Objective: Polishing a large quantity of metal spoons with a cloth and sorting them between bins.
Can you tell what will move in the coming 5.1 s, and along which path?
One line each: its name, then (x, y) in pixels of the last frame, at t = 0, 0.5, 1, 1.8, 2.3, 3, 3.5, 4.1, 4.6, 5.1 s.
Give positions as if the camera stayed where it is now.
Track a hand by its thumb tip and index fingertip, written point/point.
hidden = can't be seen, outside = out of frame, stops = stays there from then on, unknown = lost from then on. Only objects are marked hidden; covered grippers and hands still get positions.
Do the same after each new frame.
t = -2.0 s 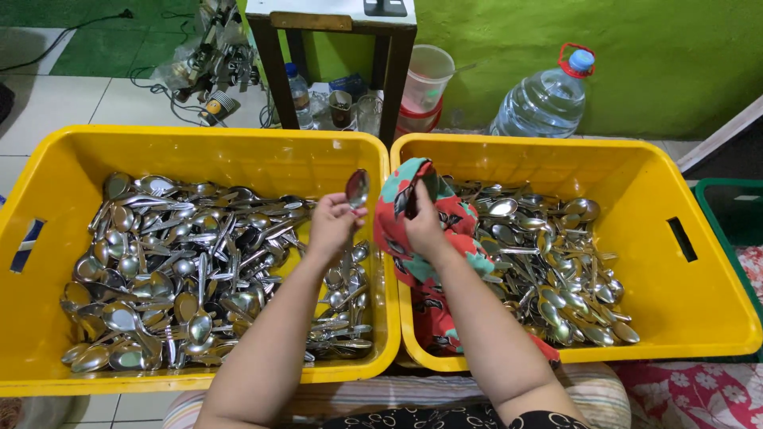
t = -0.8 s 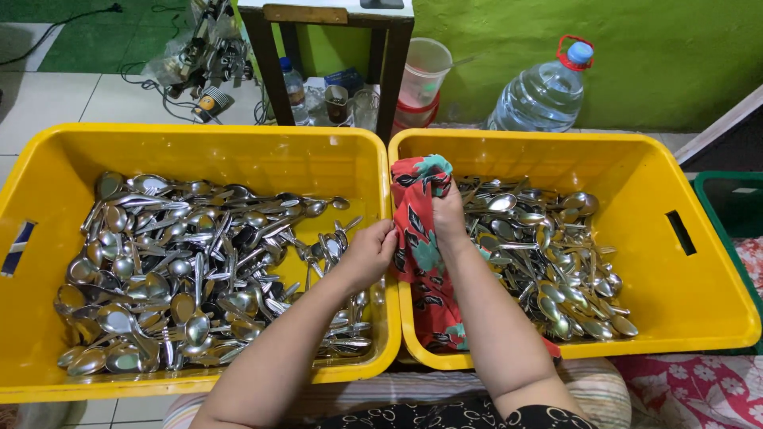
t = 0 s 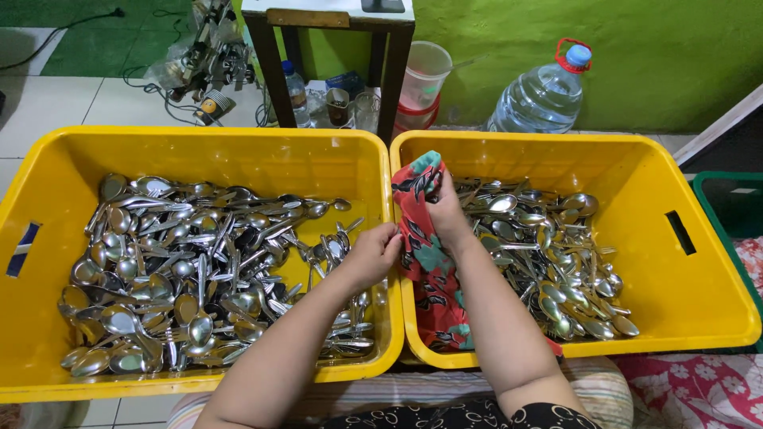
red and teal floral cloth: (427, 248) (445, 244) (432, 247) (431, 232) (418, 237) (431, 246) (421, 237) (416, 240) (433, 234) (434, 239)
metal spoon: hidden (409, 233) hidden hidden (406, 171) hidden hidden (415, 170) (447, 162) (447, 162)
left hand: (400, 241)/(400, 247) (401, 242)/(398, 248) (402, 242)/(400, 248) (404, 238)/(401, 245) (391, 232)/(396, 234) (402, 237)/(400, 246) (397, 233)/(394, 242) (393, 228)/(394, 237) (424, 255)/(411, 204) (408, 253)/(422, 220)
right hand: (401, 198)/(425, 167) (459, 174)/(472, 167) (404, 197)/(428, 174) (433, 188)/(430, 187) (407, 191)/(408, 188) (447, 182)/(449, 184) (438, 186)/(428, 197) (404, 192)/(404, 193) (448, 172)/(429, 174) (469, 172)/(425, 170)

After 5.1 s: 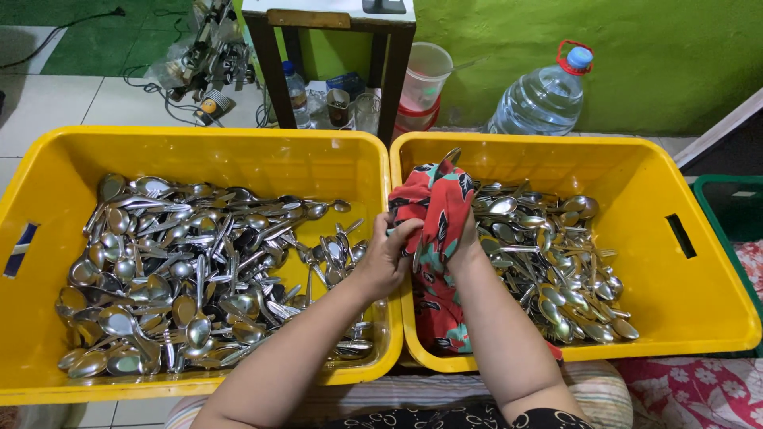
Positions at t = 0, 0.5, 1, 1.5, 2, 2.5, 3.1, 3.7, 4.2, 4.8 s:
red and teal floral cloth: (435, 241) (422, 240) (416, 255) (419, 260) (447, 245) (424, 259) (434, 252) (445, 249) (424, 260) (435, 249)
metal spoon: (448, 163) (415, 170) (385, 200) (363, 219) (396, 224) (416, 172) (408, 233) (414, 242) (427, 173) (434, 178)
left hand: (408, 255)/(423, 222) (414, 260)/(399, 237) (376, 210)/(369, 195) (356, 194)/(357, 200) (381, 228)/(378, 227) (388, 236)/(390, 238) (402, 239)/(403, 240) (404, 247)/(402, 250) (383, 228)/(384, 232) (356, 241)/(345, 234)
right hand: (470, 174)/(426, 172) (432, 187)/(422, 194) (398, 215)/(402, 208) (392, 250)/(395, 241) (459, 180)/(459, 181) (388, 215)/(394, 208) (415, 186)/(419, 188) (466, 183)/(461, 179) (403, 202)/(399, 204) (499, 178)/(474, 177)

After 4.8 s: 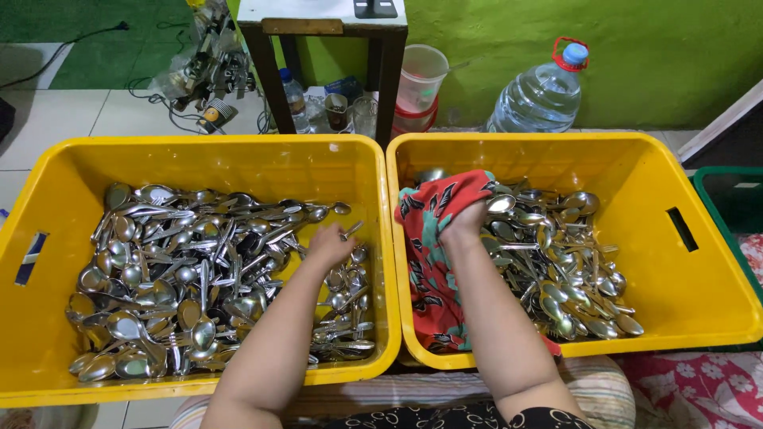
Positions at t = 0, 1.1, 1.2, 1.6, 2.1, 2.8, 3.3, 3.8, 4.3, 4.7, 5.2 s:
red and teal floral cloth: (432, 248) (424, 239) (424, 239) (424, 240) (417, 238) (407, 251) (408, 252) (407, 252) (412, 241) (409, 246) (415, 248)
metal spoon: hidden hidden hidden hidden (348, 235) (379, 249) (381, 265) (380, 268) hidden hidden hidden
left hand: (356, 242)/(344, 236) (345, 266)/(335, 269) (348, 257)/(333, 255) (330, 242)/(327, 234) (336, 208)/(337, 199) (355, 200)/(362, 200) (368, 207)/(380, 215) (371, 206)/(378, 213) (394, 233)/(389, 253) (393, 233)/(395, 254) (399, 237)/(398, 255)
right hand: (493, 176)/(468, 176) (442, 178)/(417, 183) (442, 180)/(418, 183) (448, 186)/(431, 177) (426, 189)/(399, 192) (387, 212)/(381, 209) (388, 222)/(389, 212) (383, 223)/(388, 220) (413, 195)/(410, 197) (400, 203)/(397, 201) (403, 204)/(410, 193)

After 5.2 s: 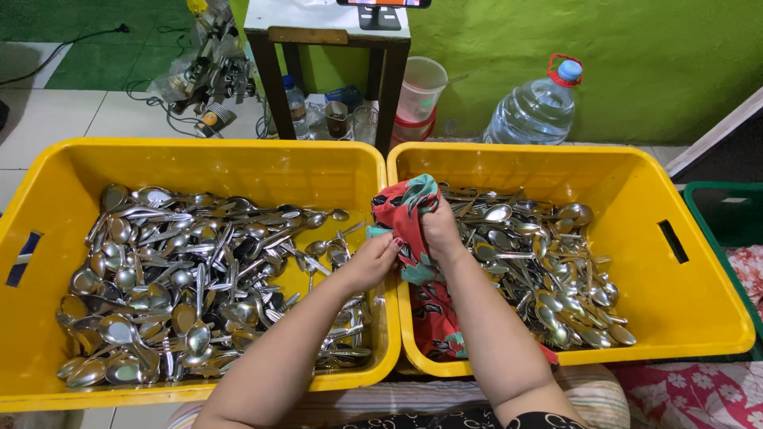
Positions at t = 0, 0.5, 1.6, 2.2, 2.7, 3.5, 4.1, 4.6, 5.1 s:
red and teal floral cloth: (417, 253) (425, 261) (434, 257) (417, 263) (432, 257) (419, 264) (425, 260) (412, 266) (411, 264)
metal spoon: hidden hidden (409, 225) (401, 189) (407, 226) (413, 185) (424, 176) (387, 209) (362, 214)
left hand: (401, 242)/(399, 259) (395, 238)/(399, 258) (405, 245)/(404, 262) (387, 238)/(394, 253) (401, 244)/(400, 261) (391, 229)/(393, 245) (402, 242)/(396, 236) (385, 228)/(370, 198) (352, 206)/(349, 201)
right hand: (406, 209)/(413, 198) (415, 211)/(411, 201) (440, 186)/(441, 198) (393, 211)/(394, 212) (421, 192)/(435, 201) (392, 205)/(391, 215) (428, 206)/(424, 213) (394, 231)/(392, 229) (406, 235)/(397, 234)

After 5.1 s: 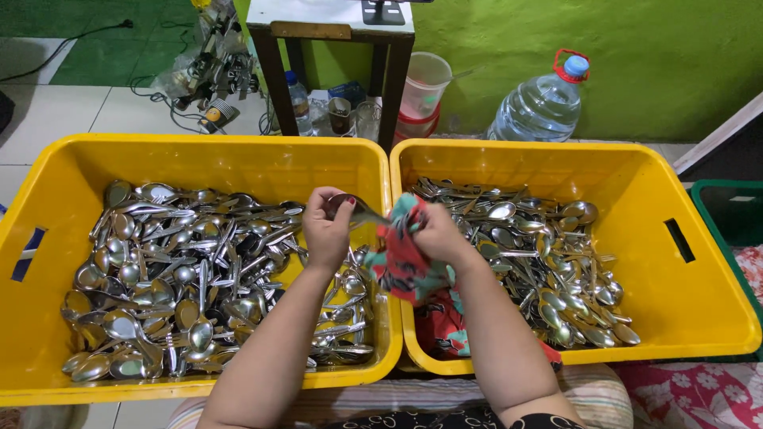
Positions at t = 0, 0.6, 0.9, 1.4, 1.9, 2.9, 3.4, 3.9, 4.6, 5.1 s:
red and teal floral cloth: (411, 262) (419, 262) (421, 260) (438, 257) (440, 258) (432, 252) (426, 254) stops
metal spoon: (361, 212) (418, 187) (394, 223) (409, 234) (408, 229) (488, 214) stops
metal spoon: hidden hidden hidden hidden hidden hidden hidden hidden (365, 262) (349, 240)
left hand: (353, 204)/(349, 199) (392, 233)/(387, 222) (397, 238)/(392, 226) (401, 242)/(400, 231) (396, 242)/(396, 232) (355, 297)/(334, 270) (363, 291)/(366, 294) (357, 286)/(356, 291) (369, 279)/(366, 271) (348, 246)/(347, 244)
right hand: (407, 233)/(397, 232) (394, 225)/(392, 215) (401, 211)/(407, 204) (438, 203)/(444, 192) (445, 197)/(442, 198) (475, 183)/(456, 197) (424, 194)/(421, 202) (419, 192)/(417, 202) (404, 197)/(407, 198) (406, 195)/(405, 196)

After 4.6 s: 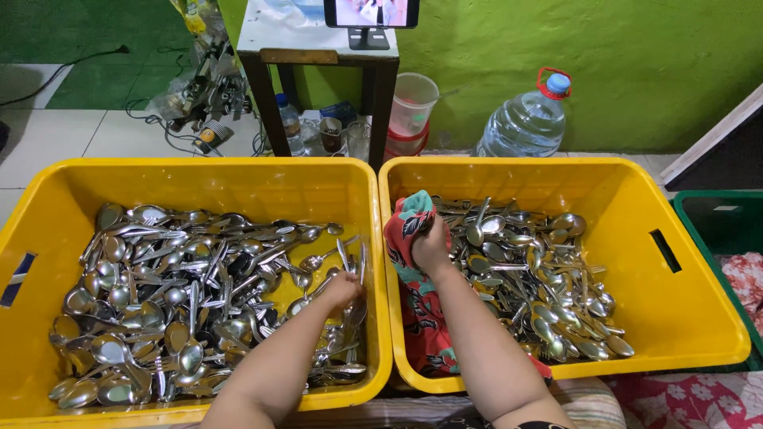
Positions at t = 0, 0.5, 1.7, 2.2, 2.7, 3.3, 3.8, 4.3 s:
metal spoon: (361, 276) (344, 255) (362, 240) (401, 252) hidden hidden hidden hidden
left hand: (365, 293)/(362, 286) (343, 261)/(342, 259) (372, 235)/(384, 223) (395, 264)/(407, 262) (414, 269)/(402, 259) (416, 281)/(414, 260) (413, 262)/(411, 260) (393, 255)/(410, 253)
right hand: (396, 211)/(400, 213) (398, 210)/(398, 211) (427, 194)/(418, 223) (434, 197)/(422, 220) (389, 219)/(394, 205) (419, 205)/(415, 214) (421, 212)/(410, 221) (402, 228)/(401, 208)

